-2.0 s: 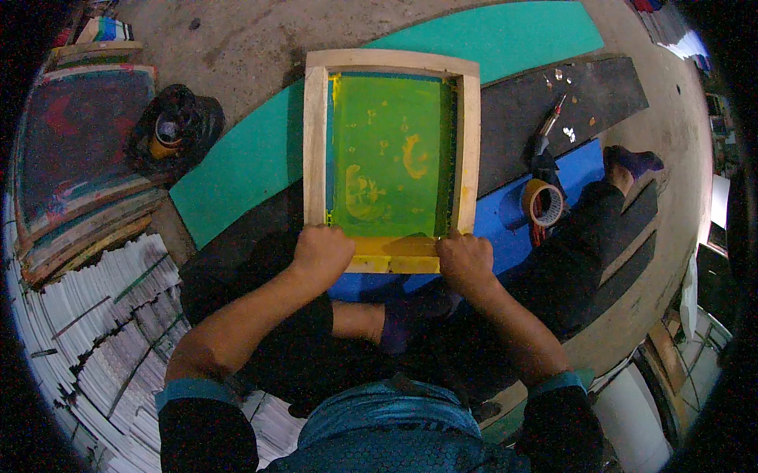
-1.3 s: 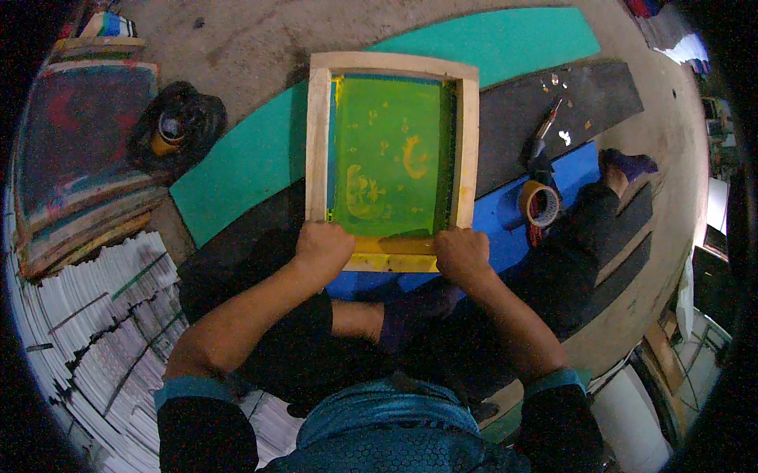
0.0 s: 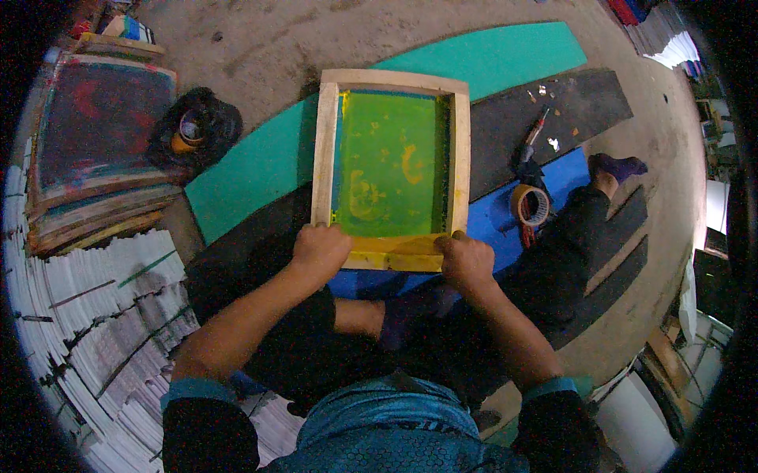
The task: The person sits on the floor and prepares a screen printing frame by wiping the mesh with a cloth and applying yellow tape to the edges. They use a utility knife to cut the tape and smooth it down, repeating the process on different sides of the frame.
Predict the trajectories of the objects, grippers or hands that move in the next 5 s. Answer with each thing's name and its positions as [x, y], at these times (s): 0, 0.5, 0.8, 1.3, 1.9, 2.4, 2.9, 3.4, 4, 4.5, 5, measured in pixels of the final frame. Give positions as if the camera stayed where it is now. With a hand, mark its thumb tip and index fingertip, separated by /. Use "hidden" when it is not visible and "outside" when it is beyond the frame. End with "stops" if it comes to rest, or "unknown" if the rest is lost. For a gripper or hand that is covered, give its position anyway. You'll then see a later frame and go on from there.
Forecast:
left hand: [334, 247]/[331, 248] [327, 240]/[324, 239] [335, 247]/[331, 242] [338, 248]/[334, 244] [340, 245]/[337, 244] [340, 242]/[337, 244] [340, 241]/[337, 242] [341, 232]/[338, 230] [339, 221]/[338, 217] [382, 265]/[384, 234] [358, 260]/[358, 232]
right hand: [451, 251]/[443, 246] [449, 248]/[442, 243] [446, 248]/[442, 248] [441, 249]/[443, 252] [441, 248]/[442, 250] [440, 248]/[442, 248] [437, 247]/[439, 246] [433, 243]/[435, 246] [441, 233]/[446, 227] [408, 266]/[409, 238] [419, 261]/[421, 234]

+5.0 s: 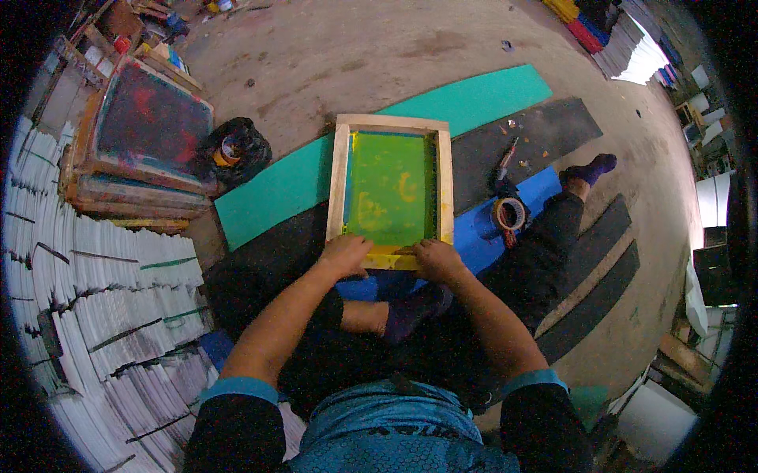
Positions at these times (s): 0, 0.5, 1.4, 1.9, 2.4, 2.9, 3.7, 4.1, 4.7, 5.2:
dark cloth rag: [505, 186] [505, 186] [505, 186] [505, 186] [505, 186] [505, 186] [497, 165] [384, 221] [365, 234] [357, 232]
left hand: [363, 275]/[363, 250] [333, 234]/[321, 222] [338, 243]/[330, 229] [341, 240]/[333, 226] [338, 241]/[329, 228] [339, 237]/[330, 228] [332, 237]/[323, 228] [337, 233]/[325, 221] stops
right hand: [417, 274]/[417, 250] [395, 275]/[397, 251] [399, 280]/[403, 248] [433, 251]/[437, 244] [412, 246]/[415, 243] [474, 191]/[483, 189] [499, 176]/[504, 171] [413, 223]/[413, 209] [390, 240]/[392, 238] [353, 259]/[352, 256]

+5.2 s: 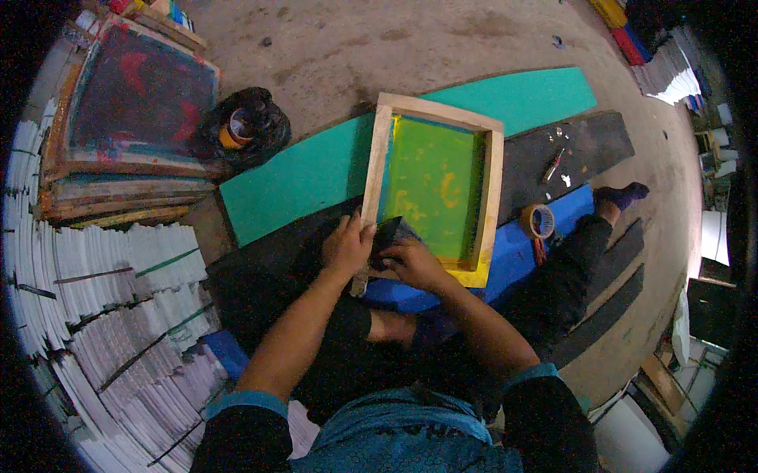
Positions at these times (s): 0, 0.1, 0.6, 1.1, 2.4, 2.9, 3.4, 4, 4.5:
dark cloth rag: [392, 236] [394, 236] [391, 235] [444, 245] [402, 237] [434, 243] [427, 243] [447, 248] [436, 245]
right hand: [383, 266]/[381, 260] [386, 263]/[389, 254] [373, 267]/[379, 256] [438, 264]/[450, 269] [396, 261]/[404, 259] [430, 261]/[437, 261] [426, 252]/[436, 265] [431, 258]/[443, 265] [439, 256]/[451, 266]

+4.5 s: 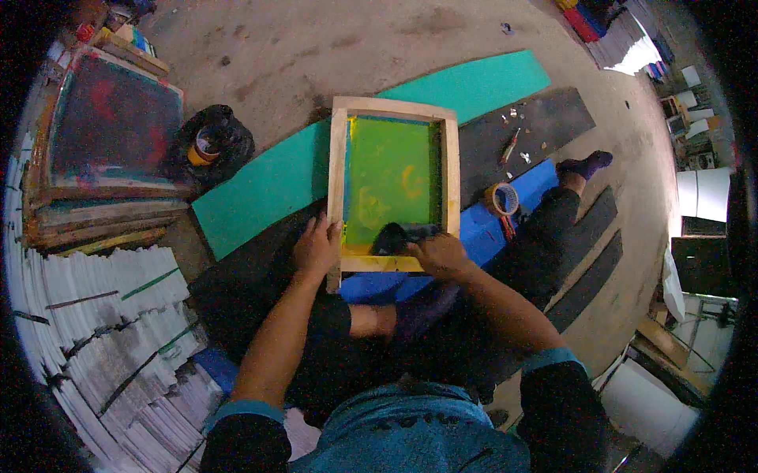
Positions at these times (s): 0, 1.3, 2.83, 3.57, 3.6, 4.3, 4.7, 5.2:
dark cloth rag: [403, 238] [390, 229] [363, 221] [387, 178] [395, 180] [468, 204] stops
roll of yellow tape: [501, 199] [501, 199] [501, 199] [501, 199] [501, 199] [475, 200] [447, 229] [442, 238]
left hand: [338, 228]/[325, 216] [332, 231]/[316, 220] [335, 228]/[322, 216] [319, 228]/[307, 214] [314, 227]/[302, 213] [393, 201]/[397, 194] [417, 198]/[429, 187] [420, 211]/[425, 195]
right hand: [407, 248]/[422, 256] [374, 265]/[381, 261] [354, 252]/[354, 238] [395, 203]/[397, 189] [395, 201]/[398, 187] [478, 217]/[472, 212] [470, 236]/[463, 220] [459, 228]/[452, 215]

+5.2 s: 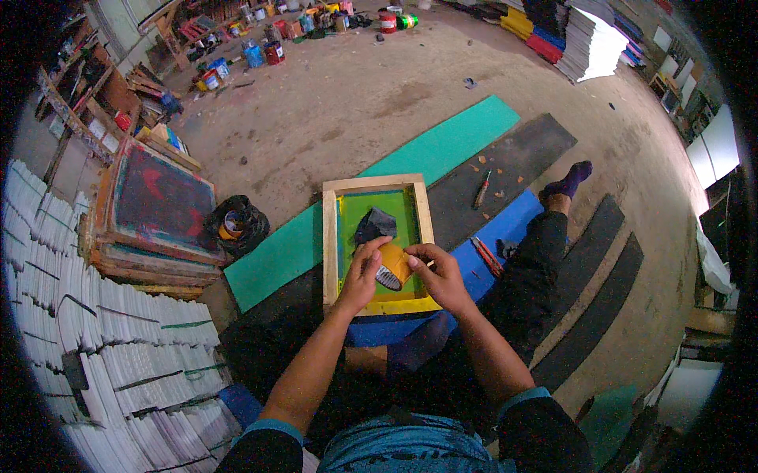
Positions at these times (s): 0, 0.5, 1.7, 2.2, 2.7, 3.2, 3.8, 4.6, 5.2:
roll of yellow tape: [392, 267] [393, 268] [401, 283] [404, 257] [412, 270] [420, 254] [455, 284] [461, 307] [458, 302]
strip of yellow tape: hidden hidden hidden hidden hidden hidden [386, 285] [394, 311] [395, 311]
left hand: [377, 251]/[388, 241] [380, 252]/[389, 244] [381, 257]/[398, 266] [408, 256]/[405, 234] [411, 249]/[401, 244] [410, 237]/[402, 233] [335, 280]/[332, 280] [349, 315]/[344, 312] [349, 317]/[338, 306]
right hand: [411, 259]/[408, 252] [408, 263]/[413, 260] [411, 262]/[416, 261] [409, 247]/[415, 245] [418, 250]/[425, 246] [416, 272]/[433, 251] [458, 293]/[454, 273] [458, 317]/[458, 296] [452, 317]/[457, 293]

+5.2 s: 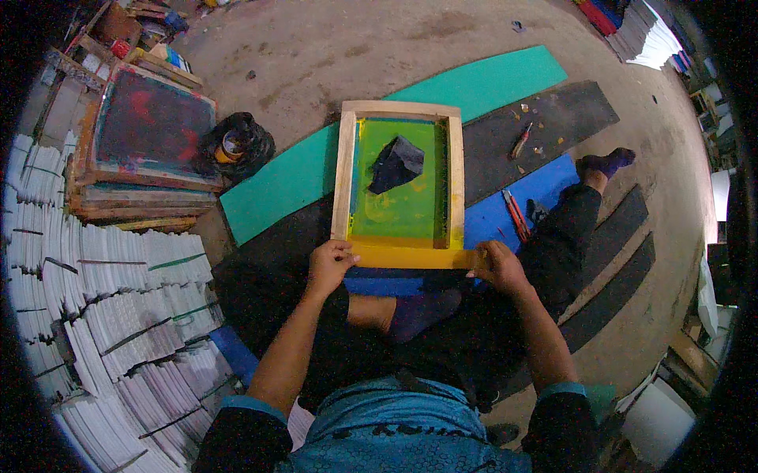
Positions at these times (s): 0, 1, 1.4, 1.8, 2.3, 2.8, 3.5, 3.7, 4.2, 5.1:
red utility knife: [515, 215] [515, 215] [515, 215] [515, 215] [515, 215] [514, 209] [458, 261] [456, 260] [456, 264] [481, 237]
strip of yellow tape: [409, 258] [406, 257] [406, 255] [406, 252] [407, 250] [407, 249] [405, 250] [404, 250] [404, 250] [397, 247]
left hand: [357, 258]/[346, 245] [352, 251]/[343, 249] [352, 252]/[345, 250] [348, 254]/[348, 246] [348, 256]/[348, 246] [353, 246]/[349, 242] [354, 245]/[348, 241] [353, 246]/[347, 242] [353, 244]/[348, 241] [349, 240]/[341, 237]
right hand: [469, 275]/[479, 249] [469, 274]/[479, 252] [466, 269]/[474, 248] [465, 264]/[471, 246] [467, 250]/[472, 231] [515, 221]/[524, 215] [456, 284]/[462, 254] [456, 283]/[462, 254] [453, 291]/[459, 262] [476, 256]/[488, 247]

